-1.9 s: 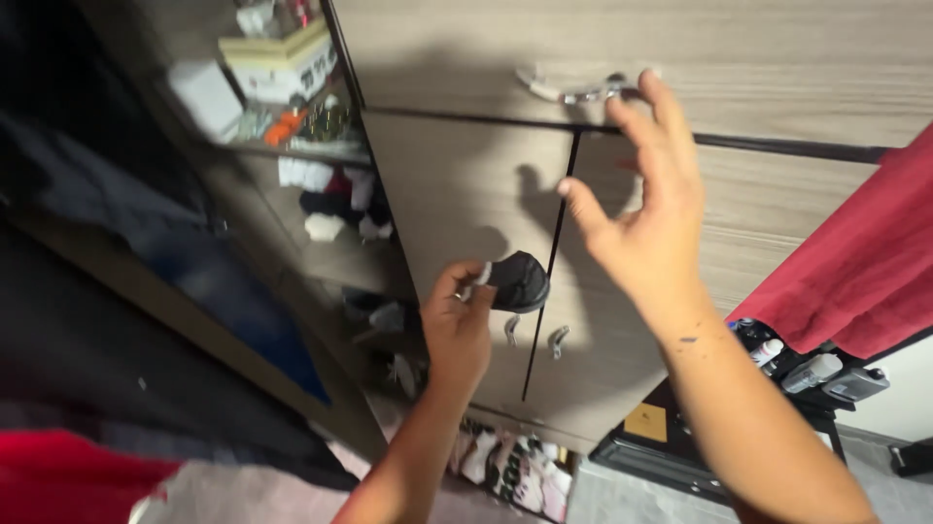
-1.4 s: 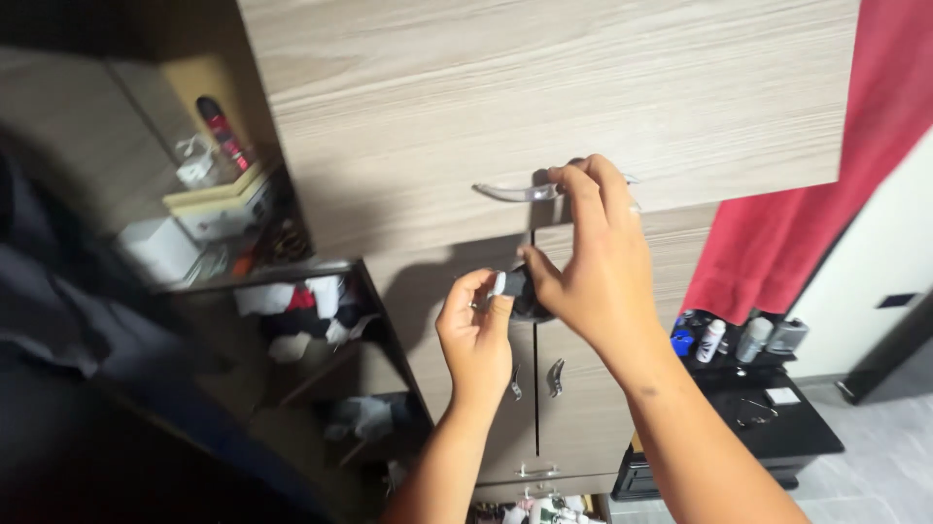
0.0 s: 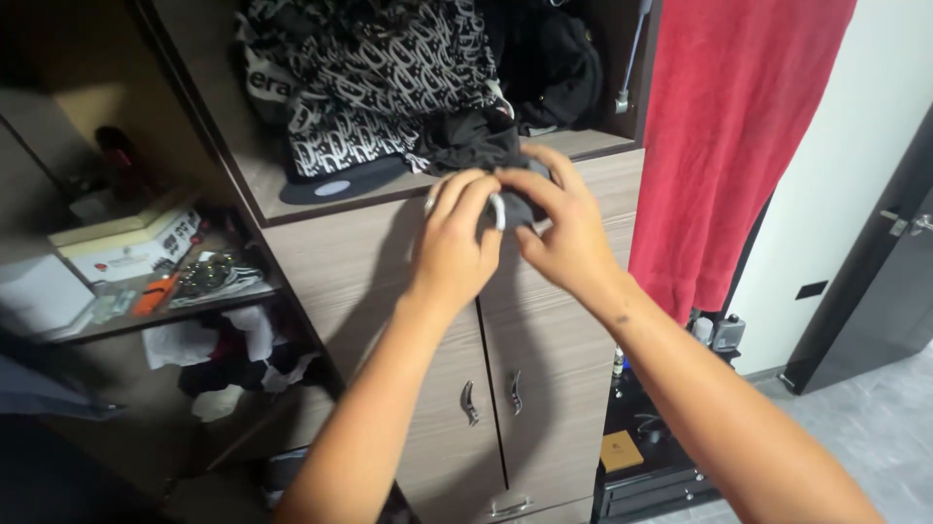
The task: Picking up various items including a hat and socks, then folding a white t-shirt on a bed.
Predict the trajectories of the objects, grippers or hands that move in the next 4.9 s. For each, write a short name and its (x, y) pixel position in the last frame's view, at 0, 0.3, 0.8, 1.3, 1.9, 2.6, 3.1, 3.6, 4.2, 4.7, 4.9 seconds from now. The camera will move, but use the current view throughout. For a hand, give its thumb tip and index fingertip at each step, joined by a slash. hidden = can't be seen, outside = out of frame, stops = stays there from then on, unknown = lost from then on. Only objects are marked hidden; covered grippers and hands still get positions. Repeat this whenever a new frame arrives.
small folded black cloth: (513, 211) (499, 142) (492, 121) hidden hidden hidden hidden hidden hidden hidden hidden
wood-grain flip-up cabinet door: hidden hidden hidden hidden outside (475, 43) (456, 74) (385, 111) hidden hidden hidden
left hand: (493, 217)/(493, 187) (496, 158)/(491, 144) (485, 143)/(481, 145) (513, 171)/(502, 157) outside (496, 217)/(477, 163) (496, 218)/(468, 162) (497, 475)/(455, 425) outside unknown
right hand: (519, 227)/(497, 174) (508, 156)/(495, 121) (502, 136)/(493, 121) (516, 158)/(507, 130) outside (487, 210)/(484, 153) (487, 215)/(479, 157) (495, 229)/(501, 187) outside unknown

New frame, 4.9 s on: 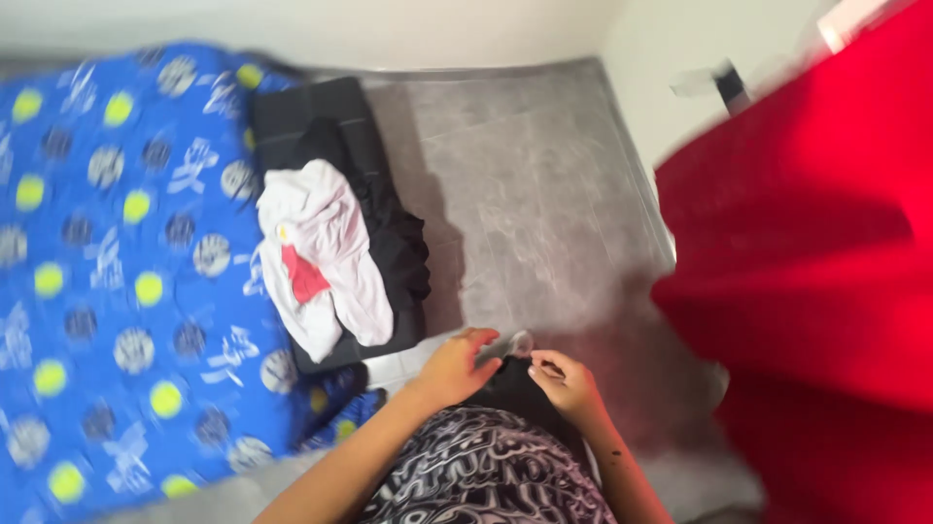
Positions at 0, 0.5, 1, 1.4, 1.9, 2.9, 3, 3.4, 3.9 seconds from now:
white Elmo t-shirt: (321, 259) (321, 259) (321, 259) (314, 258) (301, 254) (363, 309) (358, 311) (345, 346) (458, 379)
left hand: (496, 365)/(496, 337) (446, 291)/(430, 273) (351, 228)/(341, 229) (357, 251)/(350, 262) (381, 244)/(373, 262) (415, 326)/(400, 335) (418, 350)/(402, 353) (443, 447)/(439, 433) (407, 469)/(381, 412)
right hand: (533, 371)/(533, 359) (457, 251)/(454, 248) (372, 234)/(368, 234) (355, 235)/(351, 233) (365, 257)/(365, 260) (364, 244)/(356, 301) (294, 243)/(281, 294) (129, 211)/(105, 220) (388, 367)/(416, 382)

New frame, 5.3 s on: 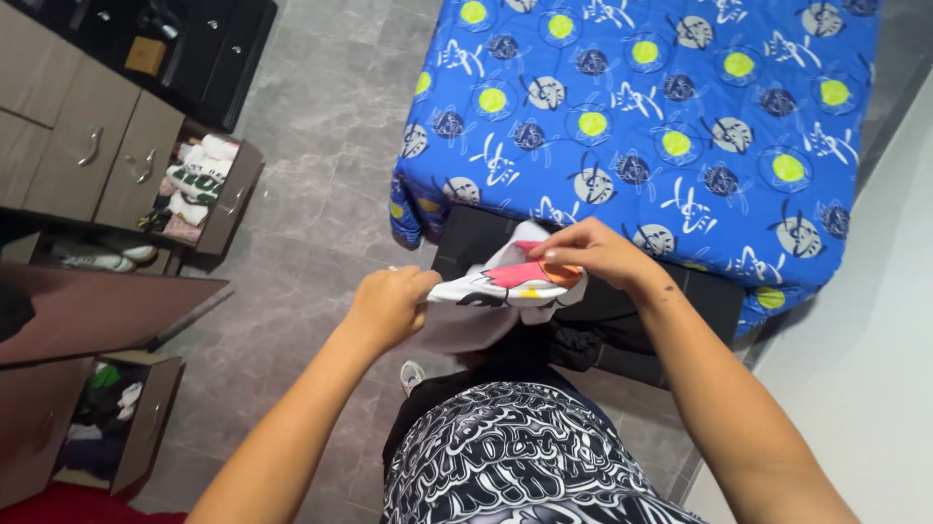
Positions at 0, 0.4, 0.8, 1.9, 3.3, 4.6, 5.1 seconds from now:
white Elmo t-shirt: (503, 294) (512, 262) (435, 320) (259, 232) (248, 38) outside outside
left hand: (423, 308)/(437, 292) (464, 313)/(458, 307) (420, 348)/(409, 325) (264, 266)/(241, 232) (154, 29)/(170, 31) outside outside
right hand: (553, 260)/(536, 257) (514, 319)/(512, 244) (477, 286)/(472, 279) (307, 219)/(292, 211) (285, 34)/(302, 41) outside outside

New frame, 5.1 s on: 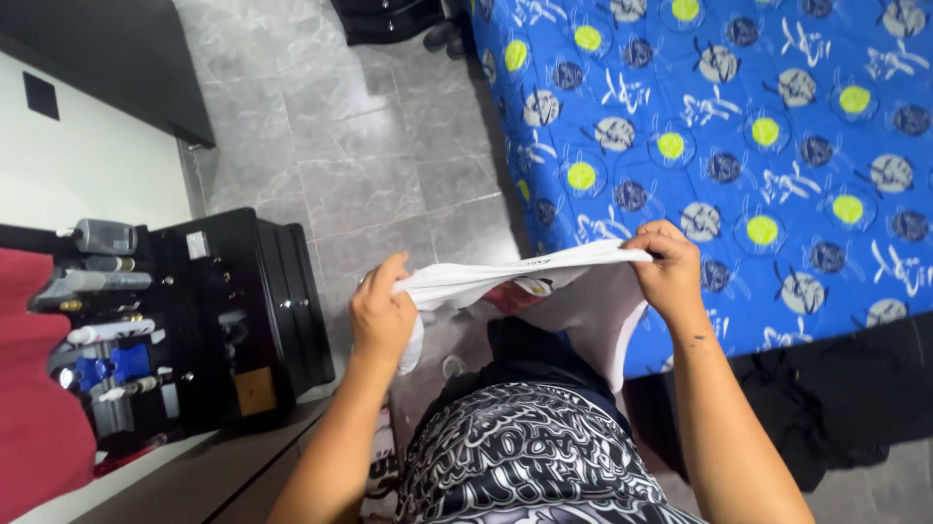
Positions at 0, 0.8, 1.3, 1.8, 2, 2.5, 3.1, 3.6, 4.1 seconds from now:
white Elmo t-shirt: (532, 287) (566, 52) (529, 3) outside outside (652, 42) (711, 44) (780, 66) (805, 51)
left hand: (397, 288)/(406, 269) (519, 133)/(514, 117) (614, 101)/(653, 54) (525, 108)/(541, 77) (524, 142)/(539, 139) (570, 59)/(565, 42) outside outside outside
right hand: (628, 252)/(626, 248) (632, 12)/(612, 11) outside outside outside outside outside/(899, 106) (912, 176)/(889, 172) outside

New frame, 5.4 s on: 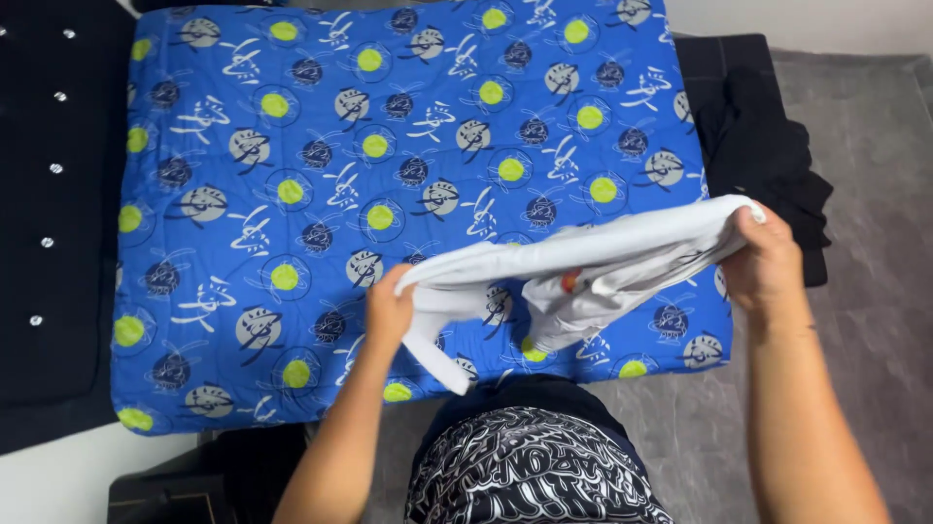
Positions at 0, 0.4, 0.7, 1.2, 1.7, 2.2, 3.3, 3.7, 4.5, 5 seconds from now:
white Elmo t-shirt: (576, 269) (446, 306) (523, 336) (542, 255) (537, 170) (523, 293) (524, 253) (511, 256) (536, 245) (545, 258)
left hand: (416, 280)/(418, 266) (513, 304)/(539, 289) (491, 343)/(519, 334) (404, 263)/(410, 254) (382, 243)/(390, 228) (411, 396)/(421, 391) (431, 266)/(407, 266) (436, 278)/(425, 277) (489, 281)/(487, 252) (491, 289)/(467, 278)
right hand: (738, 210)/(721, 205) (536, 331)/(513, 288) (568, 359)/(559, 345) (669, 189)/(666, 179) (696, 190)/(688, 173) (655, 383)/(646, 379) (570, 197)/(567, 166) (584, 240)/(581, 223) (525, 257)/(522, 254) (529, 258)/(527, 254)

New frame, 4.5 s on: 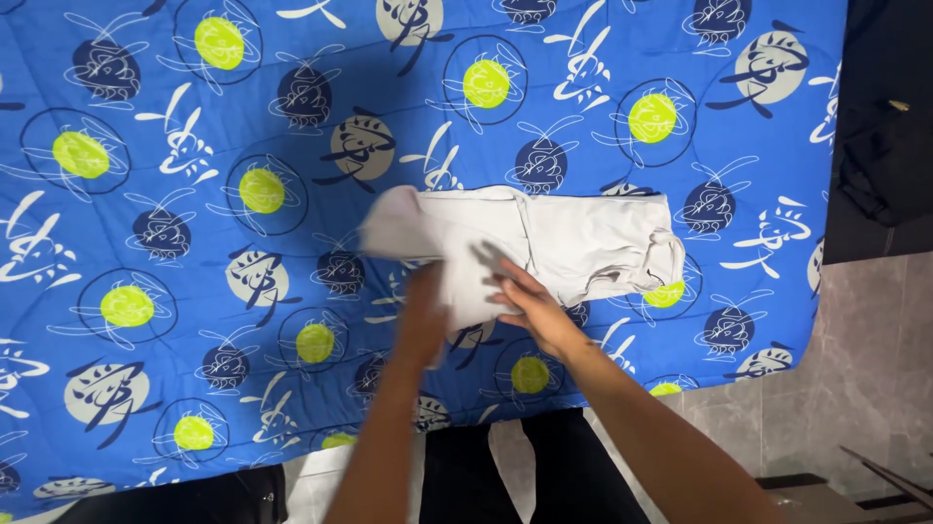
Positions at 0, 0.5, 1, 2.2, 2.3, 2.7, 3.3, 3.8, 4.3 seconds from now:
white Elmo t-shirt: (525, 247) (539, 244) (546, 243) (626, 326) (637, 382) outside outside outside outside
left hand: (447, 309)/(440, 266) (455, 293)/(418, 274) (486, 295)/(468, 257) (582, 346)/(554, 284) (593, 397)/(586, 299) outside/(689, 521) outside outside outside
right hand: (504, 281)/(500, 260) (513, 251)/(510, 240) (504, 282)/(522, 243) (643, 359)/(639, 329) (646, 411)/(645, 370) outside outside outside outside

